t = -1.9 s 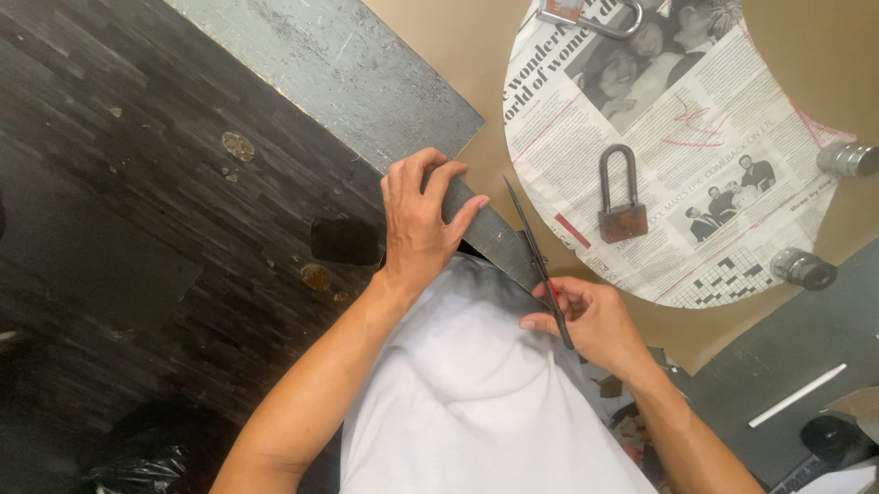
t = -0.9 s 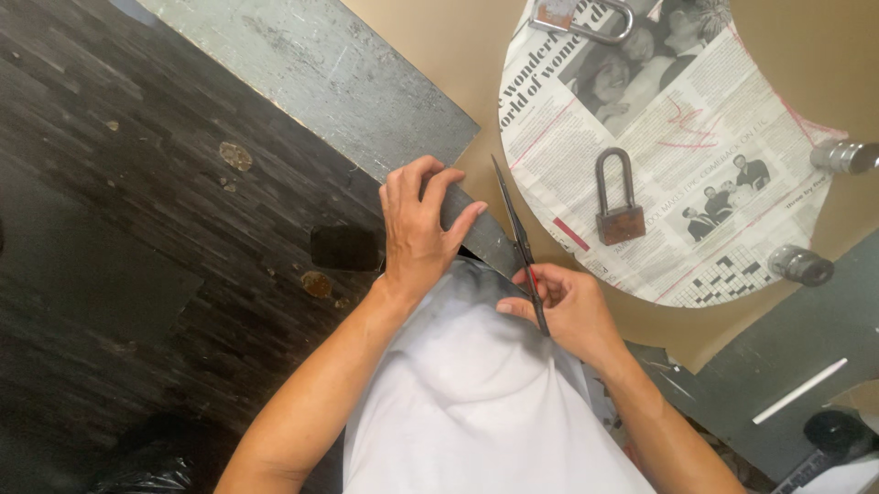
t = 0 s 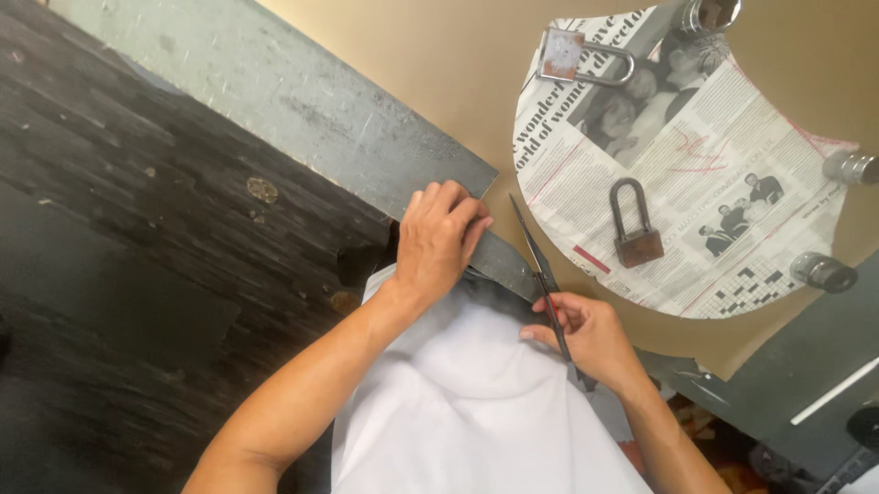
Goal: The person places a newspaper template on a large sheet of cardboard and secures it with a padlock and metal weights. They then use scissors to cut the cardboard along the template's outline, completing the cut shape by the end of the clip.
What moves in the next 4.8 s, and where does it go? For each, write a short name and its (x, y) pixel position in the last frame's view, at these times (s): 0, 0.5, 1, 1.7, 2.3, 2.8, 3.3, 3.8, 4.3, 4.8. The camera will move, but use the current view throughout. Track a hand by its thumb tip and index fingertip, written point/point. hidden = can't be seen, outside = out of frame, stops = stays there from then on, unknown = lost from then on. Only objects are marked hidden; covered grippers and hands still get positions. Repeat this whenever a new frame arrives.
black scissors with red handle: (544, 277) (529, 276) (523, 263) (523, 253) (521, 248) (520, 251) (523, 246) (519, 235) (513, 221) (511, 209)
silver padlock: (580, 59) (580, 59) (580, 59) (580, 59) (581, 55) (596, 51) stops
left hand: (486, 218)/(481, 213) (486, 220)/(481, 214) (485, 218)/(483, 209) (498, 150)/(495, 135) (549, 79)/(553, 14) (507, 88)/(509, 21) (486, 133)/(485, 66) stops
right hand: (523, 332)/(534, 313) (508, 327)/(521, 312) (499, 316)/(513, 302) (500, 305)/(514, 290) (498, 303)/(511, 290) (497, 306)/(512, 294) (496, 300)/(509, 287) (486, 286)/(503, 275) (479, 272)/(497, 263) (473, 257)/(486, 249)

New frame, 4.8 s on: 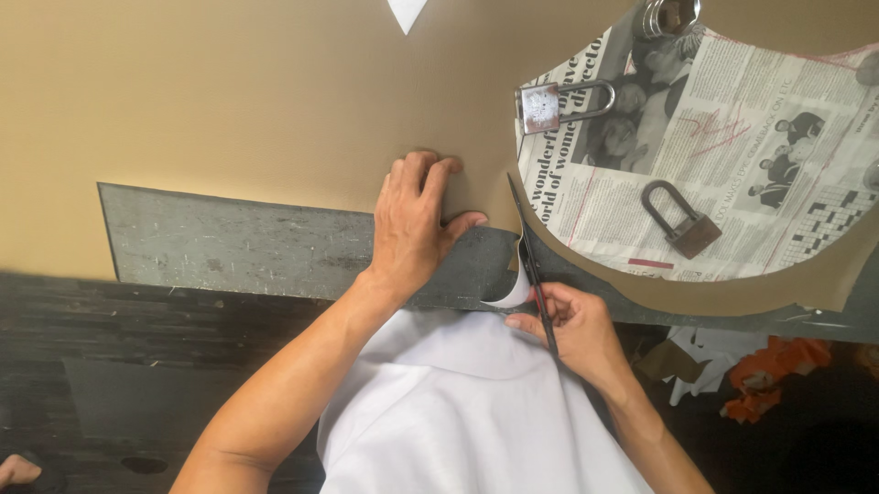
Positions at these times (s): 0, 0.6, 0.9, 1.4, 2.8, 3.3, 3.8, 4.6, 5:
black scissors with red handle: (532, 261) (526, 257) (523, 255) (518, 246) (514, 239) (516, 240) (513, 237) (505, 218) (499, 199)
left hand: (481, 220)/(459, 165) (480, 222)/(457, 165) (481, 221)/(457, 166) (454, 163)/(460, 137) (525, 142)/(513, 87) (489, 144)/(472, 77) (454, 201)/(433, 111) (451, 203)/(428, 112) (447, 202)/(425, 112)
right hand: (511, 321)/(521, 306) (502, 318)/(511, 301) (497, 316)/(507, 303) (488, 307)/(498, 295) (483, 302)/(494, 290) (483, 302)/(493, 290) (479, 295)/(490, 285) (468, 275)/(478, 263) (464, 259)/(474, 247)

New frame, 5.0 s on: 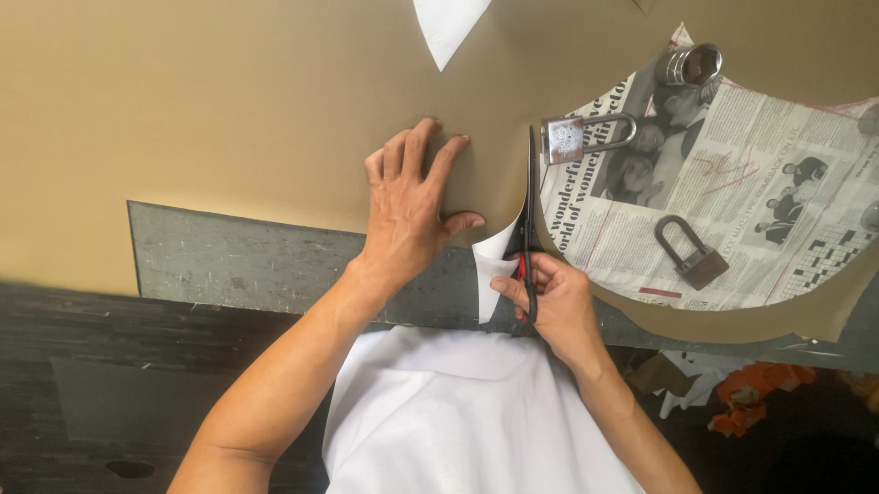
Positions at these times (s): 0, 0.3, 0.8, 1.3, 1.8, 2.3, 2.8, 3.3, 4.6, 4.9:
black scissors with red handle: (529, 222) (524, 210) (523, 350) (501, 335) (519, 221) (539, 189) (545, 185) (546, 187) (558, 194) (569, 202)
left hand: (478, 224)/(463, 139) (475, 222)/(459, 138) (452, 177)/(483, 132) (599, 211)/(630, 199) (614, 207)/(632, 230) (623, 198)/(641, 220) (620, 197)/(638, 218) stops
right hand: (493, 280)/(502, 268) (489, 269)/(497, 257) (505, 393)/(510, 376) (463, 366)/(465, 354) (488, 197)/(480, 195) (521, 150)/(504, 152) (529, 147)/(510, 152) (529, 150)/(509, 153) (545, 162)/(524, 164) (555, 168)/(536, 171)

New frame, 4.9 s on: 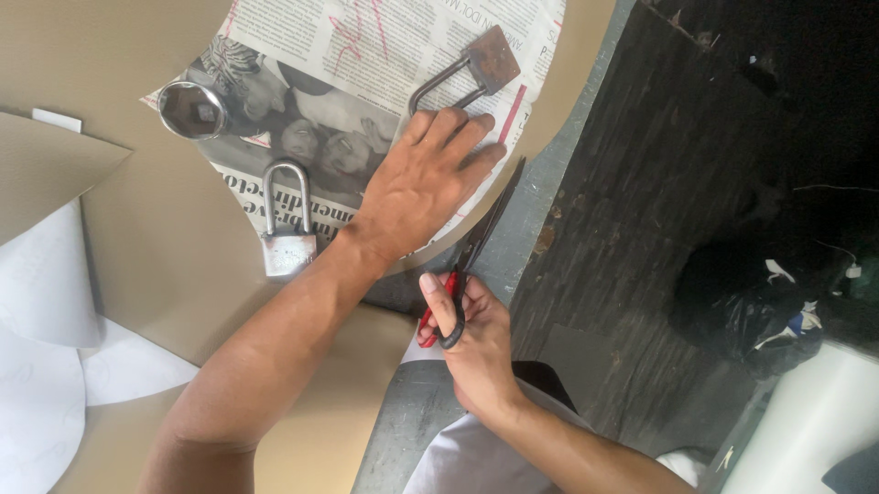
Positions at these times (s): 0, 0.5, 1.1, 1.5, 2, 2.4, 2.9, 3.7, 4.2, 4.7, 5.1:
black scissors with red handle: (470, 251) (480, 237) (495, 217) (509, 199) (520, 182) (524, 177) (533, 157) (547, 105) (554, 86) (559, 56) (561, 32)
left hand: (461, 176)/(497, 144) (461, 178)/(496, 141) (461, 177)/(496, 140) (462, 181)/(496, 144) (465, 182)/(498, 148) (483, 178)/(503, 144) (539, 31)/outside (523, 81)/outside (521, 80)/outside (523, 69)/outside (527, 61)/outside
right hand: (430, 282)/(430, 294) (441, 268)/(446, 281) (458, 253)/(461, 263) (470, 236)/(471, 246) (486, 220)/(484, 229) (490, 211)/(491, 224) (496, 196)/(490, 211) (511, 148)/(509, 166) (520, 131)/(525, 154) (529, 104)/(528, 122) (533, 85)/(532, 103)

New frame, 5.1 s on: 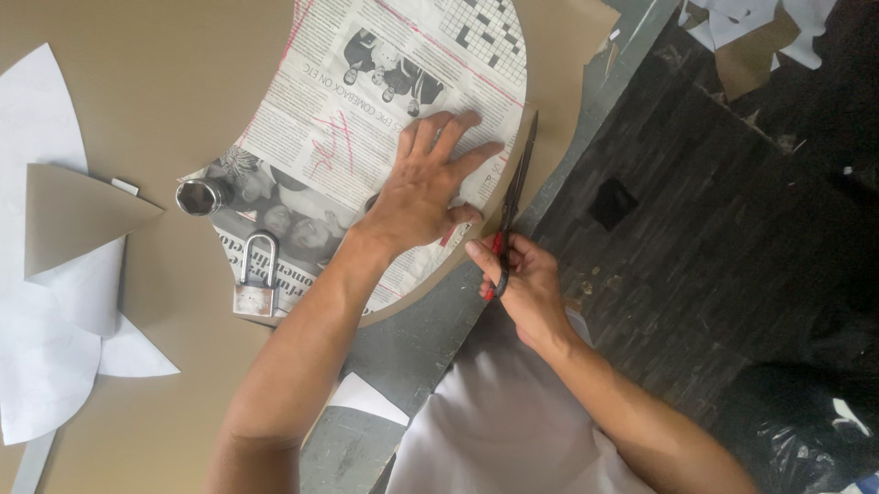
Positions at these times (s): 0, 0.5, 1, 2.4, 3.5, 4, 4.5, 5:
black scissors with red handle: (511, 206) (517, 194) (520, 181) (538, 149) (546, 113) (544, 114) (547, 107) (547, 88)
left hand: (476, 227)/(502, 150) (476, 227)/(496, 148) (502, 100)/(497, 40) (507, 141)/(501, 32) outside outside outside outside
right hand: (473, 249)/(481, 256) (482, 239)/(491, 241) (484, 235)/(494, 239) (510, 209)/(527, 203) (522, 187)/(538, 174) (523, 190)/(543, 175) (525, 186)/(541, 167) (530, 172)/(544, 152)

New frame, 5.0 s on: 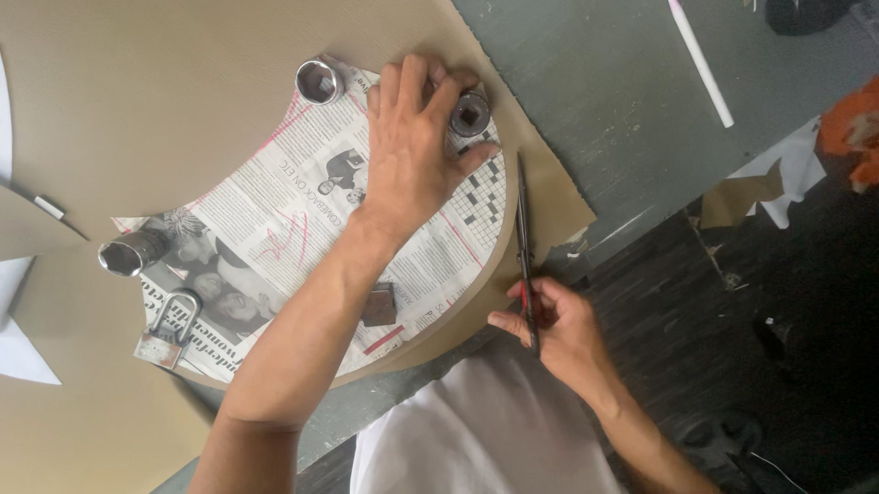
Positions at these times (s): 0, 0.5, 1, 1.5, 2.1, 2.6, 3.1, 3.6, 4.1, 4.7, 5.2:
black scissors with red handle: (526, 254) (528, 242) (530, 226) (533, 217) (534, 196) (542, 184) (554, 160) (577, 119) (681, 1) outside outside
left hand: (491, 158)/(475, 84) (495, 164)/(476, 85) (495, 170)/(475, 85) (493, 170)/(472, 84) (494, 172)/(473, 86) (499, 169)/(480, 82) (506, 145)/(483, 54) (511, 86)/(470, 38) (534, 55)/outside (359, 12)/outside (357, 13)/outside
right hand: (493, 321)/(509, 304) (498, 309)/(514, 289) (503, 301)/(521, 280) (509, 290)/(528, 269) (511, 270)/(533, 251) (521, 260)/(542, 240) (532, 237)/(550, 219) (598, 202)/(588, 187) (747, 73)/(732, 43) (756, 50)/(758, 20) (771, 40)/(765, 14)

